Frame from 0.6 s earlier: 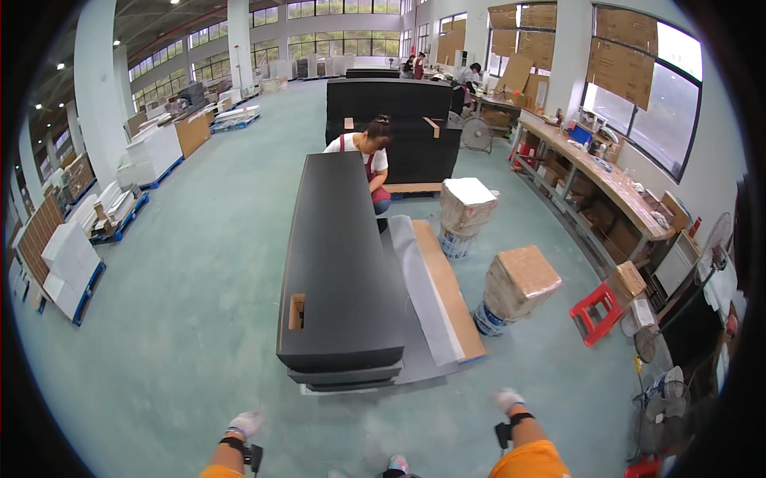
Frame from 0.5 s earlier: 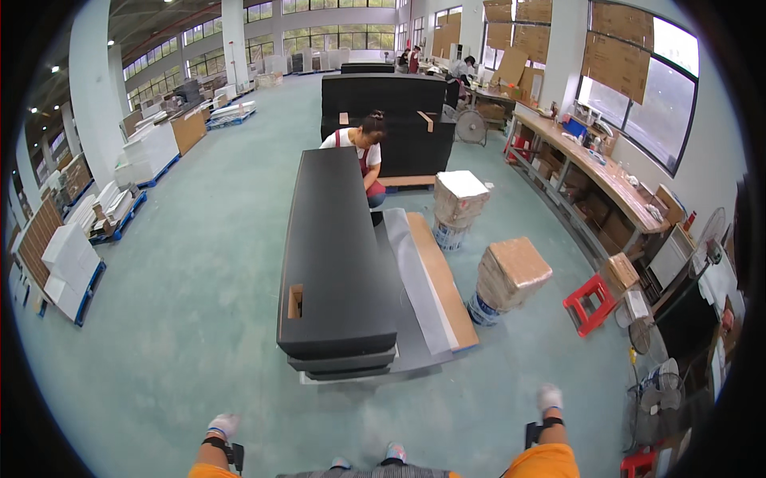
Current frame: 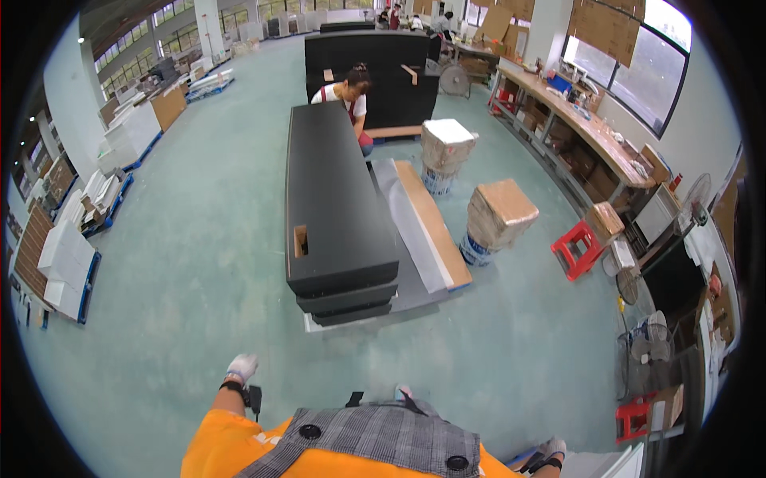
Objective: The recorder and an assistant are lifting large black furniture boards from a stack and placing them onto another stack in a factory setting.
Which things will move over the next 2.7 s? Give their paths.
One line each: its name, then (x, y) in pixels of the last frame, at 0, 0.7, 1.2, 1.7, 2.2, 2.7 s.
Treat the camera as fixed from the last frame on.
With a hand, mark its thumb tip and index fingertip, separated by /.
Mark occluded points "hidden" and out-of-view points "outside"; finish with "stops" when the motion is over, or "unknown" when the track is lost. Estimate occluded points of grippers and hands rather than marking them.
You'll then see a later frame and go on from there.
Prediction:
left hand: (255, 367)/(253, 363) (342, 363)/(335, 371) (471, 303)/(458, 306) (538, 237)/(530, 239) (537, 225)/(526, 230) (539, 199)/(529, 208)
right hand: (556, 431)/(548, 435) (572, 402)/(568, 407) (581, 384)/(580, 387) (612, 367)/(612, 370) (630, 308)/(631, 311) (604, 245)/(603, 246)

